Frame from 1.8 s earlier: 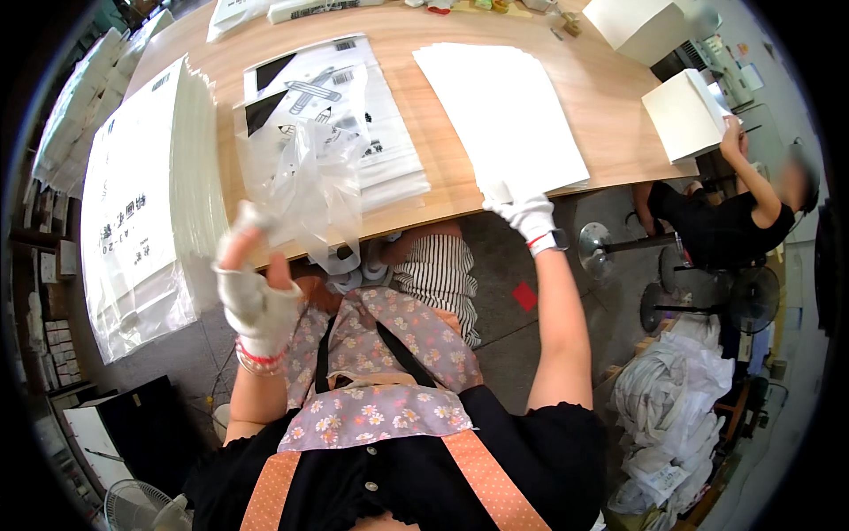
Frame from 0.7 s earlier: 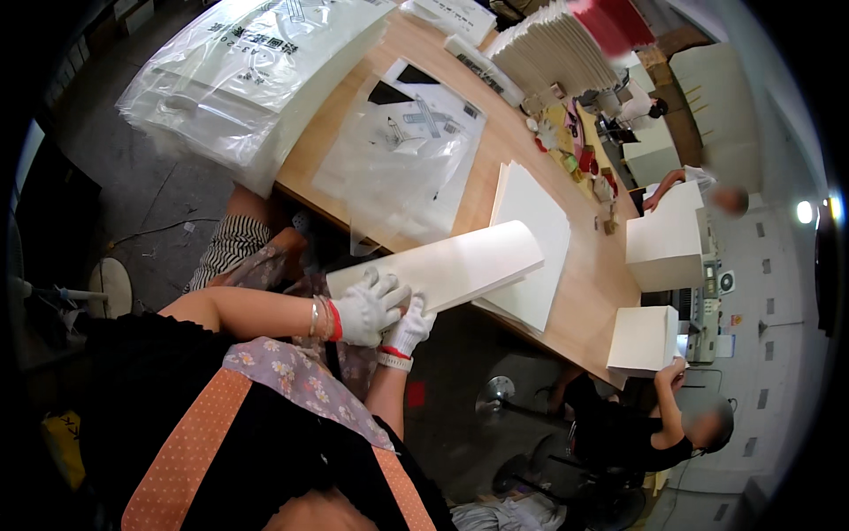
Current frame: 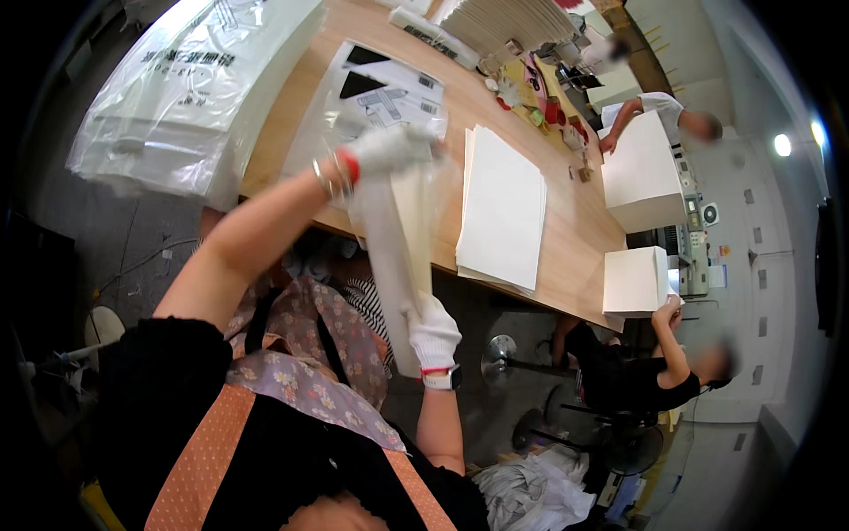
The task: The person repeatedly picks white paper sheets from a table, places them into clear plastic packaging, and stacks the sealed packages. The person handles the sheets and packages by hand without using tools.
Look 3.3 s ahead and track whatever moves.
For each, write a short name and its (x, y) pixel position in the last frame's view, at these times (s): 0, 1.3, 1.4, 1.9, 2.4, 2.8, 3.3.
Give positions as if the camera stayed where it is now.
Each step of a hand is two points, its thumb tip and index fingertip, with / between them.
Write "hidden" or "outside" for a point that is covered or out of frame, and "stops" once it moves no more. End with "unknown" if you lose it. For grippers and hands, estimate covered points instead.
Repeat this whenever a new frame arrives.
white paper sheets: (402, 252) (335, 220) (346, 198) (313, 115) (212, 39) stops
clear printed plastic bag: (365, 153) (333, 226) (339, 213) (312, 140) (203, 52) stops
clear printed plastic bag: (395, 82) (395, 82) (395, 82) (395, 82) (395, 82) (395, 82) (387, 126)
left hand: (428, 157)/(443, 150) (239, 310)/(247, 297) (231, 306)/(243, 289) (237, 233)/(229, 236) (93, 169)/(96, 163) (332, 219)/(335, 208) (369, 175)/(362, 171)
right hand: (409, 305)/(419, 298) (378, 339)/(389, 314) (400, 329)/(408, 305) (359, 239)/(338, 219) (218, 183)/(212, 182) (336, 300)/(325, 298) (361, 218)/(366, 211)

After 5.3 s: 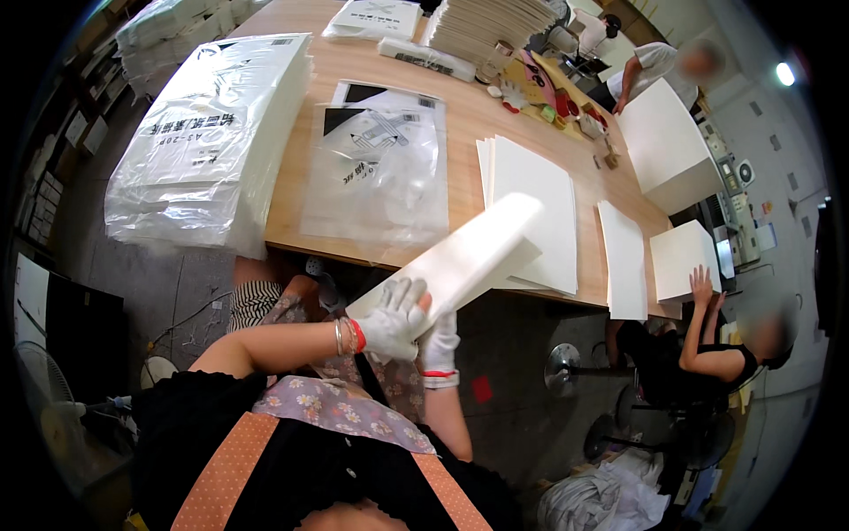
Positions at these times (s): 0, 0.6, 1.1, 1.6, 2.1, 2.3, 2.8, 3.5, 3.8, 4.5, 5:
white paper sheets: (451, 269) (484, 245) (377, 262) (364, 272) (380, 248) (374, 253) (233, 113) (206, 118) stops
clear printed plastic bag: (375, 173) (368, 183) (383, 190) (377, 229) (378, 263) (371, 272) (228, 130) (199, 131) stops
clear printed plastic bag: (391, 96) (391, 96) (391, 96) (391, 96) (391, 96) (391, 96) (391, 96) (391, 96) (381, 160) (385, 160) (372, 183)
left hand: (412, 329)/(421, 294) (407, 150)/(423, 137) (393, 281)/(404, 264) (291, 285)/(294, 275) (277, 339)/(283, 333) (291, 343)/(298, 339) (106, 218)/(126, 214) (352, 248)/(351, 243) (387, 212)/(383, 208) (373, 161)/(378, 162) (369, 181)/(375, 157)
right hand: (455, 305)/(444, 289) (469, 337)/(471, 330) (440, 264)/(466, 256) (430, 312)/(434, 307) (434, 368)/(435, 369) (446, 369)/(444, 368) (321, 209)/(311, 203) (374, 319)/(367, 316) (385, 322)/(378, 319) (412, 219)/(418, 209) (419, 253)/(423, 243)

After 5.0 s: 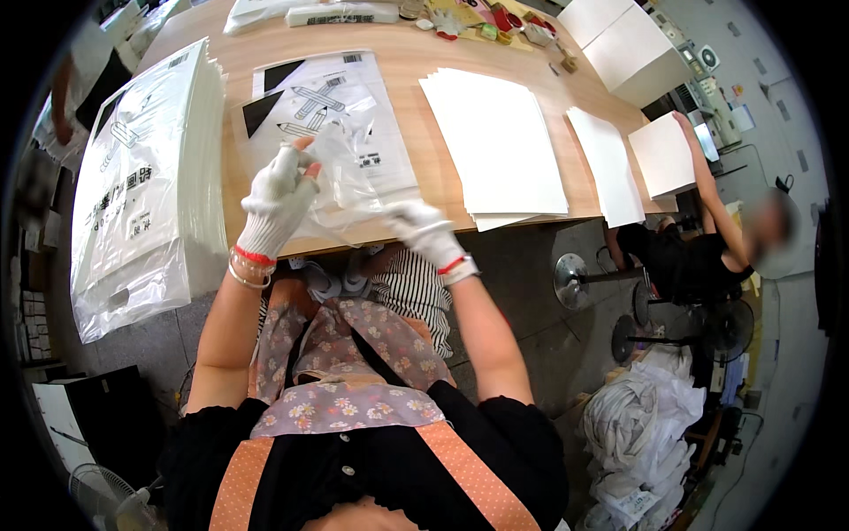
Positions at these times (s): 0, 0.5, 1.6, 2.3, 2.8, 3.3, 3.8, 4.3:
white paper sheets: (501, 141) (501, 144) (477, 207) (371, 259) (358, 261) (325, 277) (329, 233) (108, 162)
clear printed plastic bag: (318, 166) (315, 164) (315, 164) (344, 175) (364, 187) (334, 295) (336, 249) (124, 170)
left hand: (310, 170)/(307, 143) (391, 272)/(399, 242) (338, 186)/(328, 149) (389, 256)/(396, 222) (284, 237)/(280, 223) (296, 391)/(293, 370) (293, 332)/(294, 334) (54, 296)/(53, 290)
right hand: (391, 223)/(392, 210) (480, 196)/(492, 179) (451, 281)/(460, 265) (425, 245)/(463, 224) (431, 244)/(436, 216) (410, 368)/(405, 342) (436, 284)/(445, 257) (204, 243)/(196, 252)

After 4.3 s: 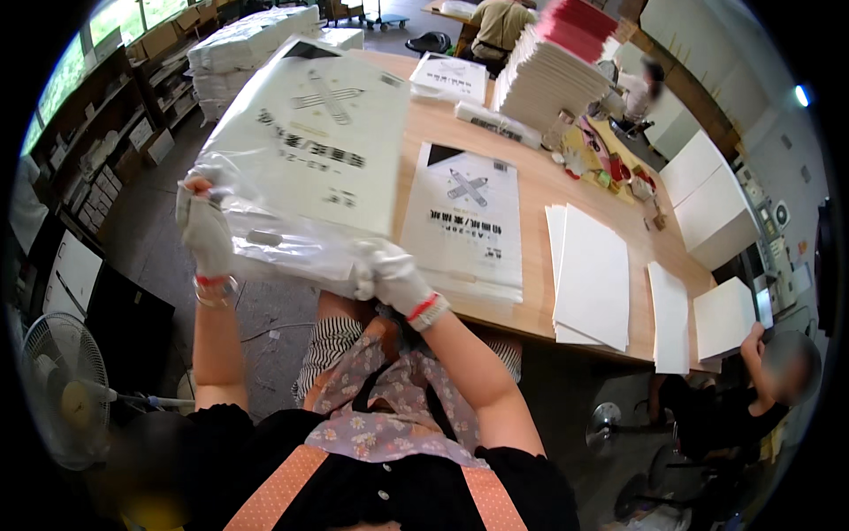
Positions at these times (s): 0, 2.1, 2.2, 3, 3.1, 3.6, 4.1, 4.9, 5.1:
white paper sheets: (316, 137) (319, 157) stops
clear printed plastic bag: (464, 222) (456, 237) stops
left hand: (200, 188)/(205, 183) (461, 247)/(467, 217) (455, 259)/(463, 229) (403, 366)/(400, 361) stops
right hand: (371, 249)/(356, 252) (458, 329)/(464, 313) (463, 343)/(469, 329) (462, 377)/(465, 370) (462, 378)/(465, 370) (461, 378)/(464, 370) (460, 378)/(463, 371) (464, 374)/(467, 366) (516, 337)/(527, 328)

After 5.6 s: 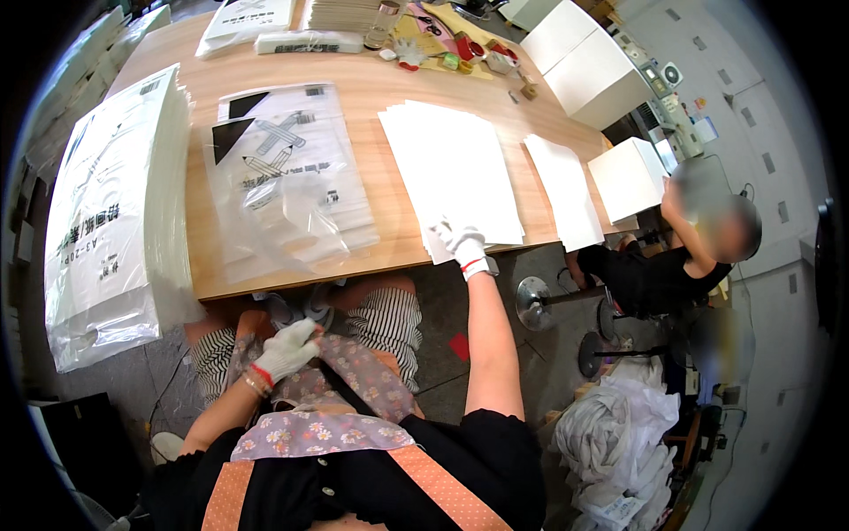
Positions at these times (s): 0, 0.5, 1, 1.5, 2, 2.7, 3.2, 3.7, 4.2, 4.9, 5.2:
white paper sheets: (458, 173) (396, 258) (402, 266) (369, 233) (318, 264) (293, 312) (298, 262) (85, 220) (92, 208) stops
clear printed plastic bag: (281, 196) (281, 196) (281, 196) (278, 201) (313, 189) (302, 323) (305, 274) (90, 236) (91, 227) stops
clear printed plastic bag: (285, 102) (285, 102) (285, 102) (285, 102) (285, 102) (285, 102) (285, 102) (285, 102) (285, 102) (287, 173) (282, 175)
left hand: (320, 339)/(319, 329) (346, 300)/(351, 279) (336, 289)/(336, 257) (299, 156)/(310, 145) (334, 288)/(342, 271) (254, 408)/(257, 392) (262, 359)/(262, 358) (44, 323)/(42, 321) (285, 281)/(284, 273) (251, 184)/(253, 190) (276, 171)/(277, 160)
right hand: (439, 227)/(447, 215) (431, 300)/(424, 293) (396, 304)/(391, 289) (417, 315)/(417, 298) (379, 244)/(391, 223) (369, 393)/(364, 367) (383, 324)/(375, 316) (158, 300)/(161, 306) (313, 336)/(308, 336) (315, 222)/(317, 216) (294, 216)/(297, 200)

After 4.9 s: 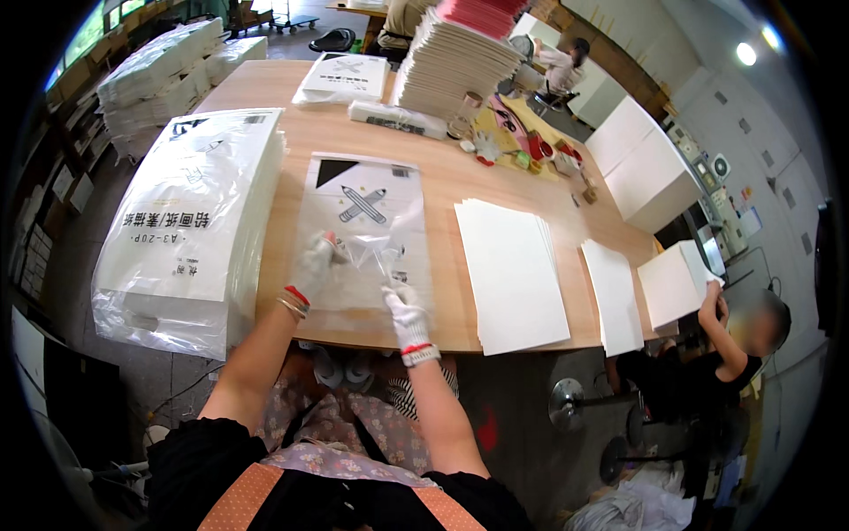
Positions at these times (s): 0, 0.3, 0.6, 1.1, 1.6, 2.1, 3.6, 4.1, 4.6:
white paper sheets: (512, 275) (512, 275) (512, 275) (517, 280) (456, 346) (474, 346) (353, 368) (351, 333) (211, 185)
clear printed plastic bag: (363, 242) (358, 244) (352, 258) (351, 255) (351, 255) (351, 255) (353, 368) (348, 346) (207, 208)
left hand: (335, 245)/(335, 251) (364, 242)/(365, 231) (366, 260)/(372, 230) (384, 351)/(394, 346) (402, 371)/(406, 349) (397, 301)/(396, 262) (282, 424)/(283, 422) (280, 409)/(286, 405) (96, 319)/(99, 319)
right hand: (385, 295)/(388, 289) (372, 286)/(379, 273) (356, 316)/(359, 300) (491, 338)/(508, 322) (486, 387)/(471, 383) (456, 384)/(460, 373) (415, 446)/(415, 422) (437, 428)/(430, 416) (283, 317)/(281, 303)

